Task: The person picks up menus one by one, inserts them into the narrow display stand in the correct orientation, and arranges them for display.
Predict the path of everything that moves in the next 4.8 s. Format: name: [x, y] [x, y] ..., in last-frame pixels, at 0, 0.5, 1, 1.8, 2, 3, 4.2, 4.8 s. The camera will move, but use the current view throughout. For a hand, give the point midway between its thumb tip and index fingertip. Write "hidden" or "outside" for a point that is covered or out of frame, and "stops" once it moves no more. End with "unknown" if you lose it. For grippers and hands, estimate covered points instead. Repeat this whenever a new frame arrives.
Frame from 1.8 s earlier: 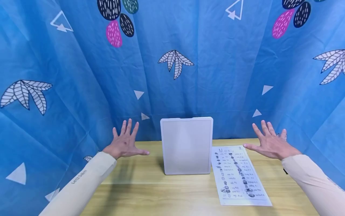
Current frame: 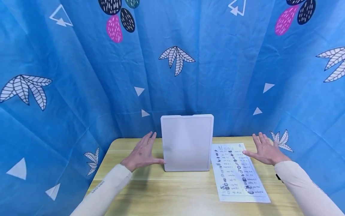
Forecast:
left hand: [158, 147] [164, 153] [175, 159] [192, 166] [194, 166] [202, 170] [208, 173] [212, 177]
right hand: [248, 144] [247, 147] [246, 151] [246, 154] [246, 154] [247, 153] [250, 158] [249, 160]

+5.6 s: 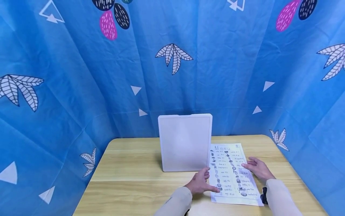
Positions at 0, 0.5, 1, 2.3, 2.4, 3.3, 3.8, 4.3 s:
white paper menu sheet: [232, 172] [230, 170] [230, 168] [230, 166] [231, 165] [225, 156] [222, 154] [220, 152]
left hand: [213, 180] [213, 178] [214, 178] [211, 174] [211, 173] [211, 163] [204, 161] [198, 156]
right hand: [245, 162] [243, 163] [237, 164] [236, 167] [236, 167] [231, 165] [231, 161] [232, 160]

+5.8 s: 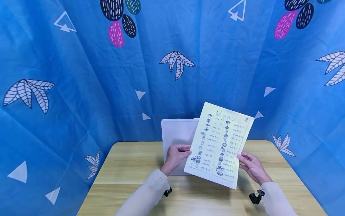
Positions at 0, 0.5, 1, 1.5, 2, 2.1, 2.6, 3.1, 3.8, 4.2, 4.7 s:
white paper menu sheet: [217, 146] [215, 143] [212, 140] [212, 140] [212, 136] [212, 135] [210, 131] [206, 126] [201, 119] [199, 113] [196, 108]
left hand: [189, 150] [187, 148] [185, 146] [184, 147] [183, 143] [182, 143] [180, 139] [175, 135] [169, 127] [166, 122] [163, 116]
right hand: [237, 157] [235, 155] [233, 146] [236, 134] [236, 127] [236, 127] [234, 123] [230, 119] [226, 113] [224, 108] [221, 102]

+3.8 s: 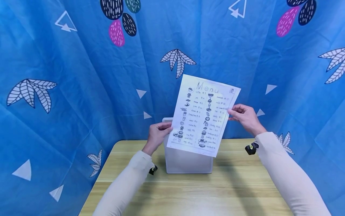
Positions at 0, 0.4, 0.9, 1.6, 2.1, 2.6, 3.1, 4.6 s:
white paper menu sheet: [201, 117] [200, 112] [197, 106] [194, 98] [193, 95] [193, 90] [191, 85] [186, 80]
left hand: [170, 126] [167, 120] [164, 115] [160, 109] [158, 104] [156, 99] [154, 93] [149, 88]
right hand: [226, 111] [225, 106] [222, 101] [219, 94] [219, 88] [218, 83] [217, 78] [212, 74]

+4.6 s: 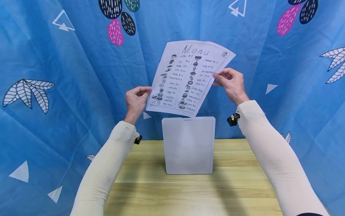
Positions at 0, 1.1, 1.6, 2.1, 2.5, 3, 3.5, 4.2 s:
white paper menu sheet: [186, 80] [190, 79] [191, 80] [190, 83] [189, 84] [189, 85] [190, 87] [189, 90]
left hand: [148, 88] [155, 95] [157, 98] [160, 102] [161, 104] [161, 105] unknown

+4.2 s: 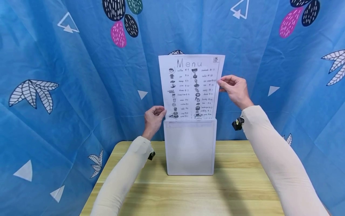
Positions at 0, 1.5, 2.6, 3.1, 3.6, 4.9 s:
white paper menu sheet: [191, 92] [192, 96] [191, 98] [191, 99] [191, 99] [190, 104]
left hand: [163, 109] [164, 110] [162, 101] [162, 102] [163, 102] [163, 106]
right hand: [216, 81] [216, 85] [215, 84] [217, 74] unknown

